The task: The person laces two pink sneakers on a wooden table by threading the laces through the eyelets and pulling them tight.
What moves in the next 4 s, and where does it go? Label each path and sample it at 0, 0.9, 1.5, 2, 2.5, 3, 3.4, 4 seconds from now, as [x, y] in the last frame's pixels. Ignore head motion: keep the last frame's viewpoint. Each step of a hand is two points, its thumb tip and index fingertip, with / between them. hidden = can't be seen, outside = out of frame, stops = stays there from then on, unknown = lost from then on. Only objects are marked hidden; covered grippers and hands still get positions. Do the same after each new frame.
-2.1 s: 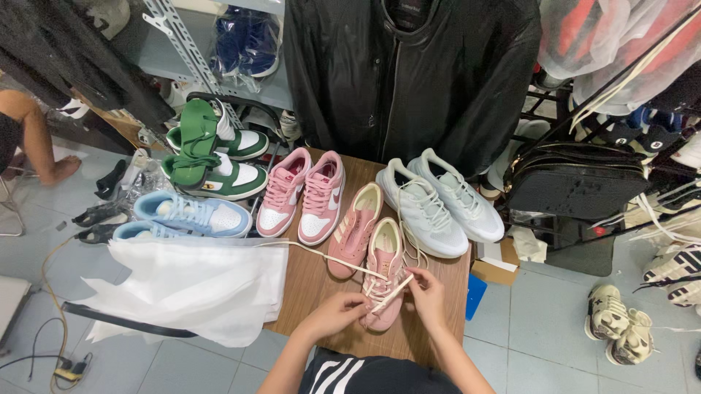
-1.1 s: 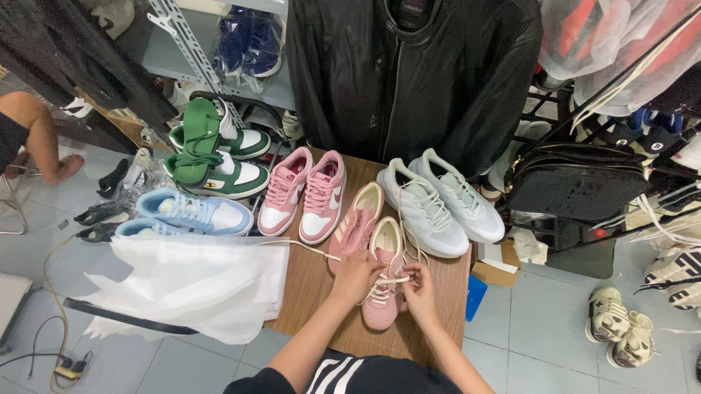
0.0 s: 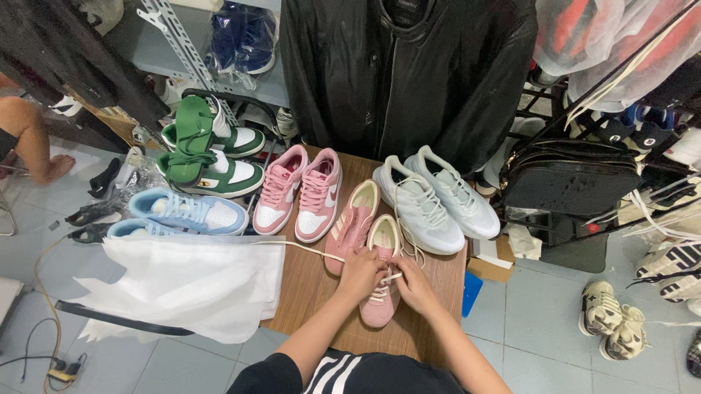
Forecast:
left hand: [385, 275]/[383, 271] [304, 244]/[303, 243] [296, 229]/[293, 234] [364, 279]/[359, 264] [330, 253]/[324, 245] [313, 252]/[315, 236] [361, 260]/[368, 251] [366, 275]/[370, 258]
right hand: [397, 274]/[391, 260] [402, 269]/[397, 262] [388, 265]/[399, 262] [473, 260]/[476, 281] [411, 294]/[415, 284] [388, 286]/[394, 280] [409, 310]/[403, 312] [360, 343]/[359, 323]

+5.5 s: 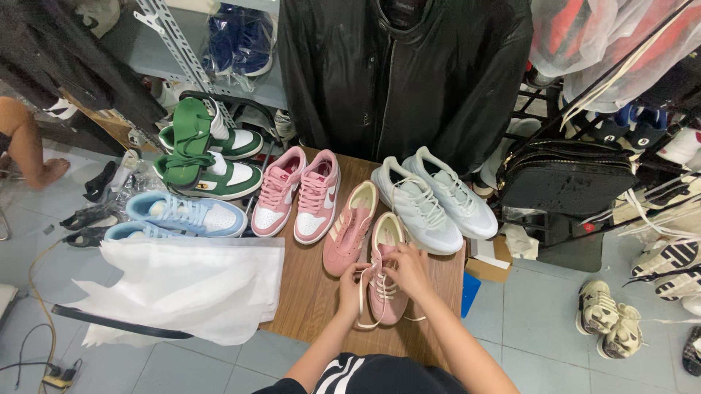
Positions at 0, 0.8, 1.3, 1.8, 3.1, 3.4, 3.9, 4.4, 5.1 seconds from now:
cream shoelace: [380, 285] [381, 284] [395, 270] [401, 277] [395, 271] [394, 275] [393, 275] [383, 270] [396, 271]
left hand: [372, 270]/[371, 266] [372, 262]/[377, 251] [376, 274]/[379, 254] [392, 252]/[387, 246] [389, 251]/[389, 246] [392, 252]/[392, 240] [382, 260]/[381, 250] [302, 236]/[307, 233] [407, 261]/[413, 263]
right hand: [385, 272]/[386, 262] [386, 268]/[389, 263] [527, 252]/[522, 248] [479, 275]/[500, 262] [406, 255]/[407, 248] [407, 278]/[406, 283] [403, 306]/[407, 307] [421, 287]/[421, 291] [445, 260]/[446, 272]

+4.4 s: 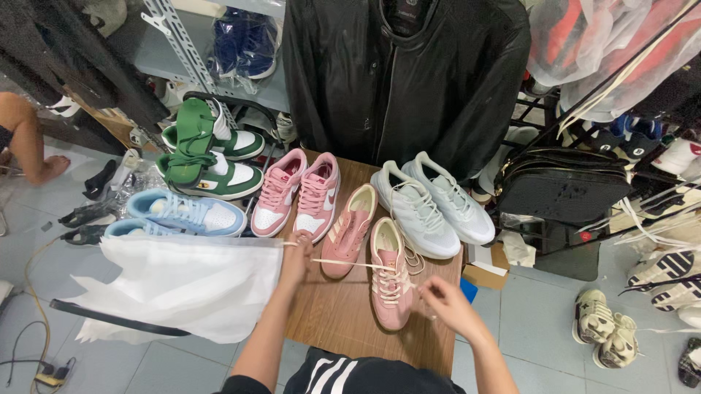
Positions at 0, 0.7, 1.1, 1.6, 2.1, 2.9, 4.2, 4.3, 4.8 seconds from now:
left hand: [304, 239]/[308, 236] [408, 266]/[414, 268] [392, 270]/[391, 277] [365, 294]/[365, 296] [361, 303]/[361, 303] [393, 270]/[395, 264] [354, 255]/[359, 244] [332, 234]/[342, 231] [282, 224]/[283, 222]
right hand: [422, 292]/[421, 296] [446, 266]/[446, 278] [442, 279]/[450, 278] [428, 270]/[427, 261] [413, 266]/[411, 260] [406, 266]/[408, 259] [403, 269]/[400, 265] [404, 269]/[401, 262] [395, 275]/[397, 261]

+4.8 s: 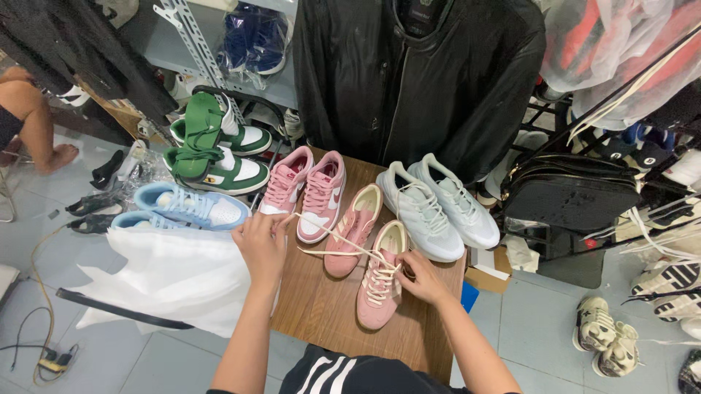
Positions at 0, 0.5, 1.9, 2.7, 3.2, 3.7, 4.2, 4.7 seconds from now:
left hand: [286, 222]/[286, 220] [367, 253]/[369, 233] [321, 237]/[327, 231] [353, 266]/[358, 258] [360, 262]/[365, 254] [368, 264]/[369, 258] stops
right hand: [397, 275]/[399, 261] [431, 275]/[423, 280] [372, 270]/[376, 268] [377, 301]/[376, 294] [351, 312]/[354, 299] [348, 307]/[349, 293] [356, 302]/[360, 299] [381, 269]/[380, 258]

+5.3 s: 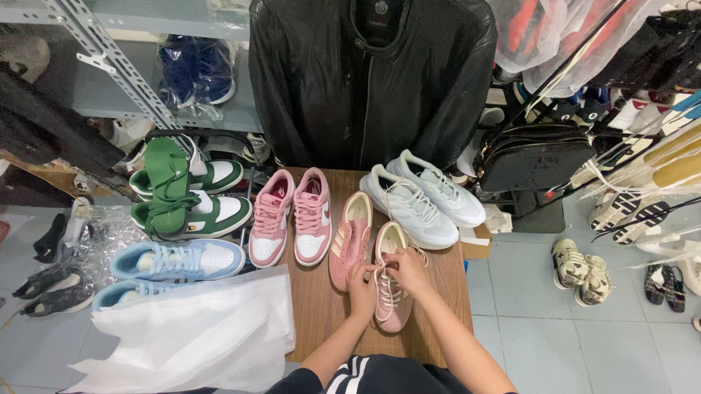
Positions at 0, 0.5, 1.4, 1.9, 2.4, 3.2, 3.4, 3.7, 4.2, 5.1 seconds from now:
cream shoelace: [388, 288] [388, 288] [398, 277] [392, 278] [394, 283] [398, 286] [399, 288] [396, 288] [397, 278] [392, 278]
left hand: [378, 272]/[377, 269] [379, 269]/[377, 259] [386, 270]/[384, 262] [386, 255]/[381, 251] [378, 253]/[380, 255] [396, 273]/[396, 260] [404, 273]/[396, 261] [400, 264]/[394, 263] [397, 269]/[396, 262] [390, 267]/[388, 264]
right hand: [388, 271]/[386, 263] [387, 271]/[385, 263] [445, 216]/[444, 217] [398, 241]/[400, 239] [396, 270]/[402, 265] [403, 275]/[405, 261] [408, 277]/[414, 266] [413, 301]/[415, 309] [414, 244]/[401, 237] [398, 267]/[395, 253]

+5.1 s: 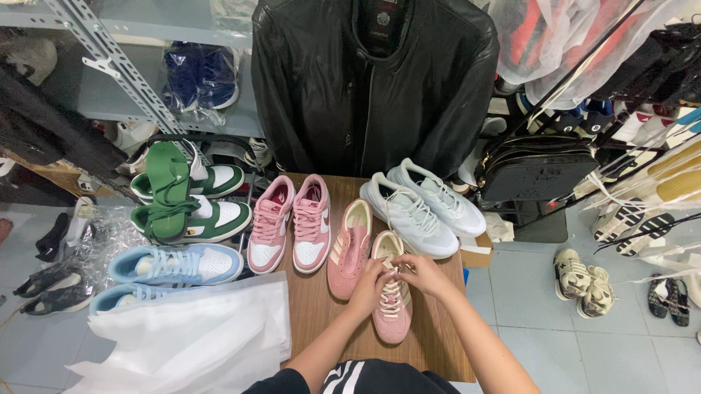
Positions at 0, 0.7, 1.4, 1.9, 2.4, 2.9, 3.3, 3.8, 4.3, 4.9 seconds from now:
left hand: [389, 276]/[387, 273] [387, 285]/[387, 281] [387, 285]/[386, 280] [388, 285]/[388, 280] [387, 285]/[387, 279] [378, 263]/[383, 253] [389, 283]/[393, 275] [394, 284]/[393, 273] [390, 286]/[390, 278] [388, 285]/[388, 279]
right hand: [397, 277]/[395, 263] [397, 280]/[383, 264] [400, 257]/[402, 251] [393, 271]/[389, 268] [396, 285]/[386, 275] [405, 287]/[395, 272] [409, 272]/[399, 261] [402, 263]/[396, 255] [401, 276]/[400, 270] [398, 270]/[393, 264]

